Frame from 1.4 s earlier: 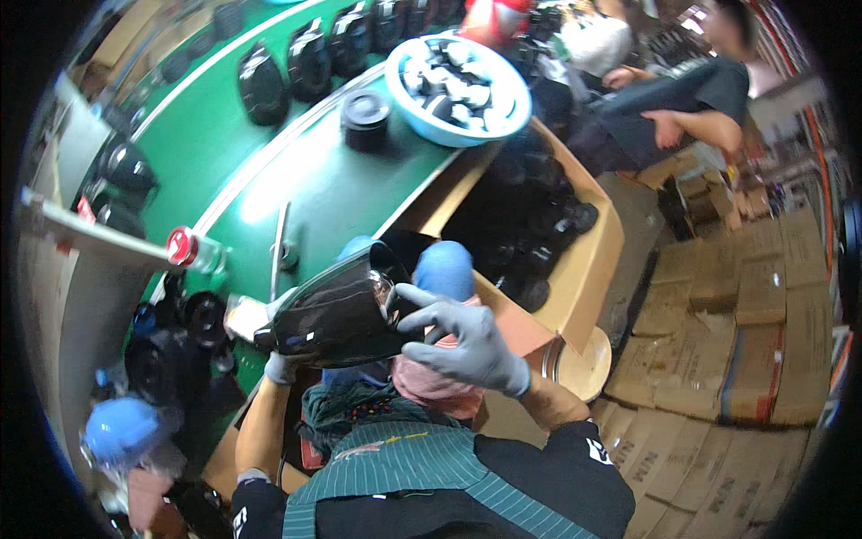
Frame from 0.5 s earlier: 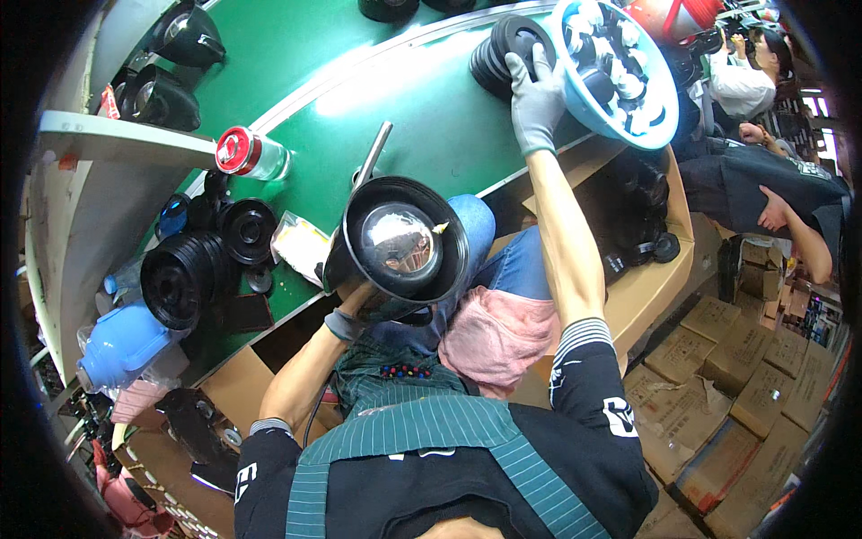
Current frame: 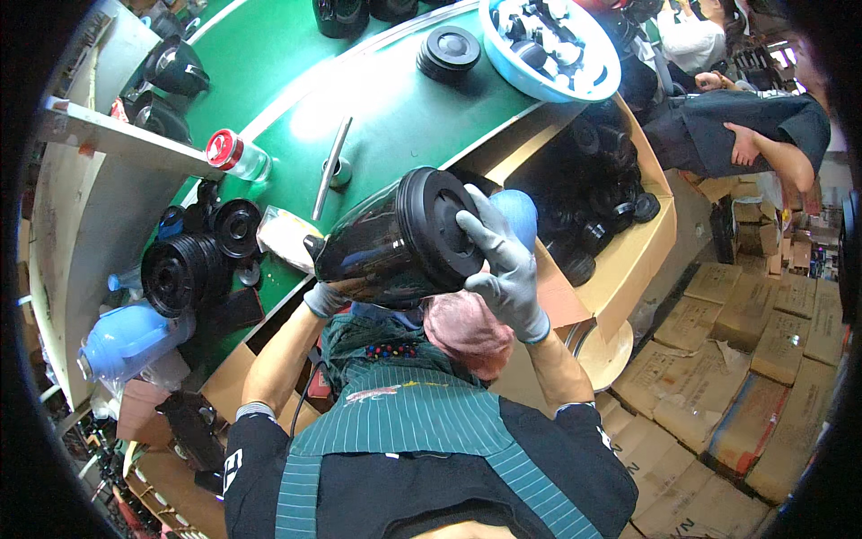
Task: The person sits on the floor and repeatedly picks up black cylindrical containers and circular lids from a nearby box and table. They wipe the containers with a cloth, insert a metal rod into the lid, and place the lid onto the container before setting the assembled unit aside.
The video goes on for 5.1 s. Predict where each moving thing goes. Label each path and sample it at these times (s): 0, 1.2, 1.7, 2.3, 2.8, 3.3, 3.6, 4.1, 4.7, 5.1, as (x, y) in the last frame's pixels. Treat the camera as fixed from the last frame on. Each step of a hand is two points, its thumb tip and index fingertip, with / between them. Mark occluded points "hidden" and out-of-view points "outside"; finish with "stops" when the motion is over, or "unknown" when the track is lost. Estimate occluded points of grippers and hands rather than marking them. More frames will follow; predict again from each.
glossy black thermos jug: (384, 245) (394, 258) (411, 256) (420, 259) (389, 271) (368, 337) (394, 226) (404, 248) (402, 247) (414, 261)
round black lid: (446, 226) (476, 274) (497, 253) (508, 262) (491, 312) (411, 380) (473, 232) (497, 258) (490, 250) (491, 267)
left hand: (381, 278)/(390, 246) (342, 261)/(346, 235) (349, 254)/(352, 225) (376, 255)/(376, 224) (391, 295)/(418, 254) (418, 328)/(435, 281) (378, 268)/(381, 231) (372, 254)/(378, 216) (377, 239)/(377, 211) (386, 257)/(386, 221)
right hand: (460, 294)/(457, 214) (499, 292)/(497, 216) (514, 238)/(480, 182) (506, 268)/(518, 222) (461, 382)/(472, 269) (420, 447)/(365, 432) (482, 325)/(502, 222) (507, 279)/(500, 203) (515, 274)/(505, 227) (501, 227)/(468, 235)

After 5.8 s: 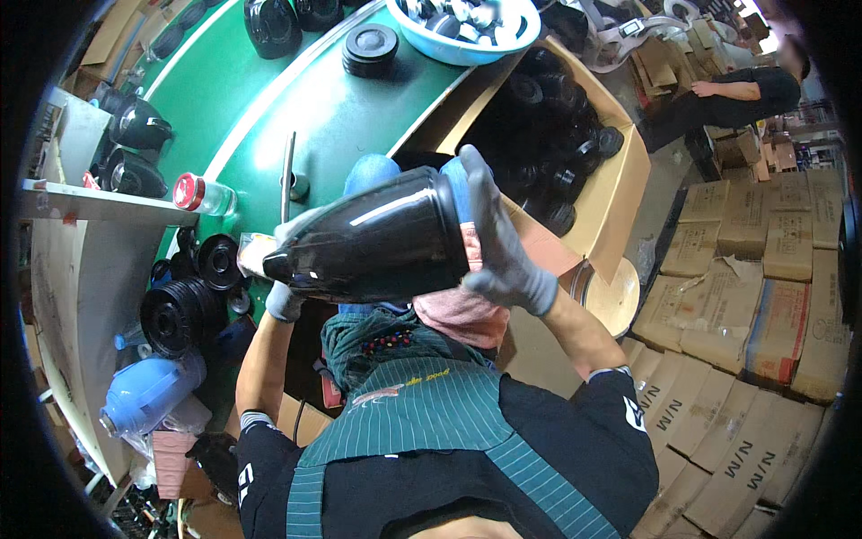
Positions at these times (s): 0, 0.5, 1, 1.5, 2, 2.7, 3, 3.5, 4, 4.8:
glossy black thermos jug: (366, 243) (383, 249) (434, 252) (413, 318) stops
round black lid: (453, 226) (470, 238) (464, 202) (421, 278) stops
metal T-handle socket wrench: (291, 183) (291, 183) (291, 183) (320, 165) (427, 236) (422, 269) (408, 267) (404, 253) (400, 244) (411, 266)
left hand: (328, 239)/(332, 208) (338, 242)/(338, 214) (382, 297)/(387, 249) (315, 182)/(309, 157) (440, 290)/(426, 215) (508, 196)/(516, 221) (454, 158)/(471, 148) (430, 261)/(395, 265) (418, 270)/(375, 281) (395, 199)/(404, 208)
right hand: (458, 282)/(475, 167) (477, 298)/(473, 165) (456, 215)/(439, 180) (473, 179)/(448, 154) (426, 194)/(419, 192) (376, 373)/(394, 355) (389, 281)/(351, 291) (402, 137)/(343, 158) (423, 148)/(380, 162) (468, 315)/(480, 328)

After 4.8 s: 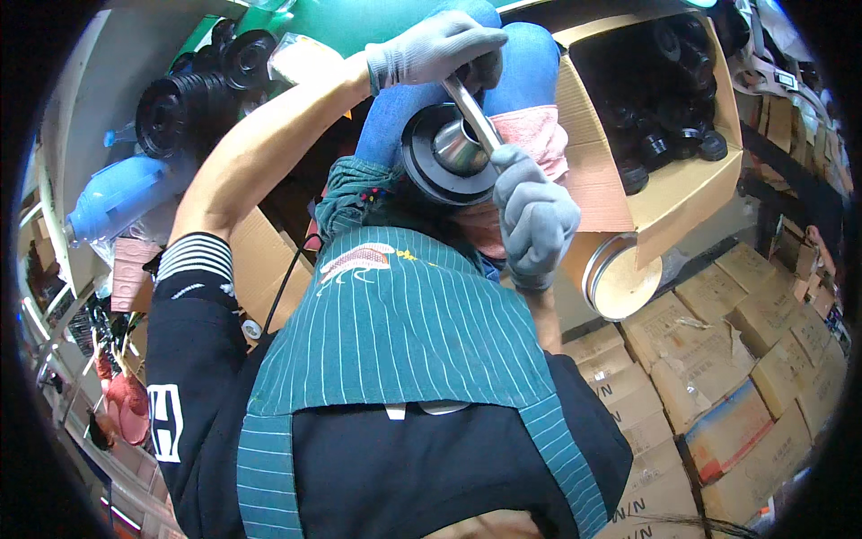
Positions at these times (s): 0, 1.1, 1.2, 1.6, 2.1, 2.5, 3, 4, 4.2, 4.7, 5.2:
glossy black thermos jug: (438, 189) (446, 176) (433, 171) (440, 163) (453, 42) outside outside outside stops
round black lid: (451, 154) (464, 139) (454, 131) (470, 128) (531, 16) outside hidden hidden hidden hidden hidden
metal T-handle socket wrench: (471, 128) outside outside outside stops
left hand: (489, 47)/(492, 66) (393, 1)/outside (370, 5)/outside (368, 15)/outside (391, 91)/(365, 17) outside unknown
right hand: (514, 222)/(513, 243) (447, 209)/(496, 126) (436, 191)/(481, 116) (446, 191)/(503, 119) (557, 42)/(523, 24) outside (451, 36)/outside outside unknown

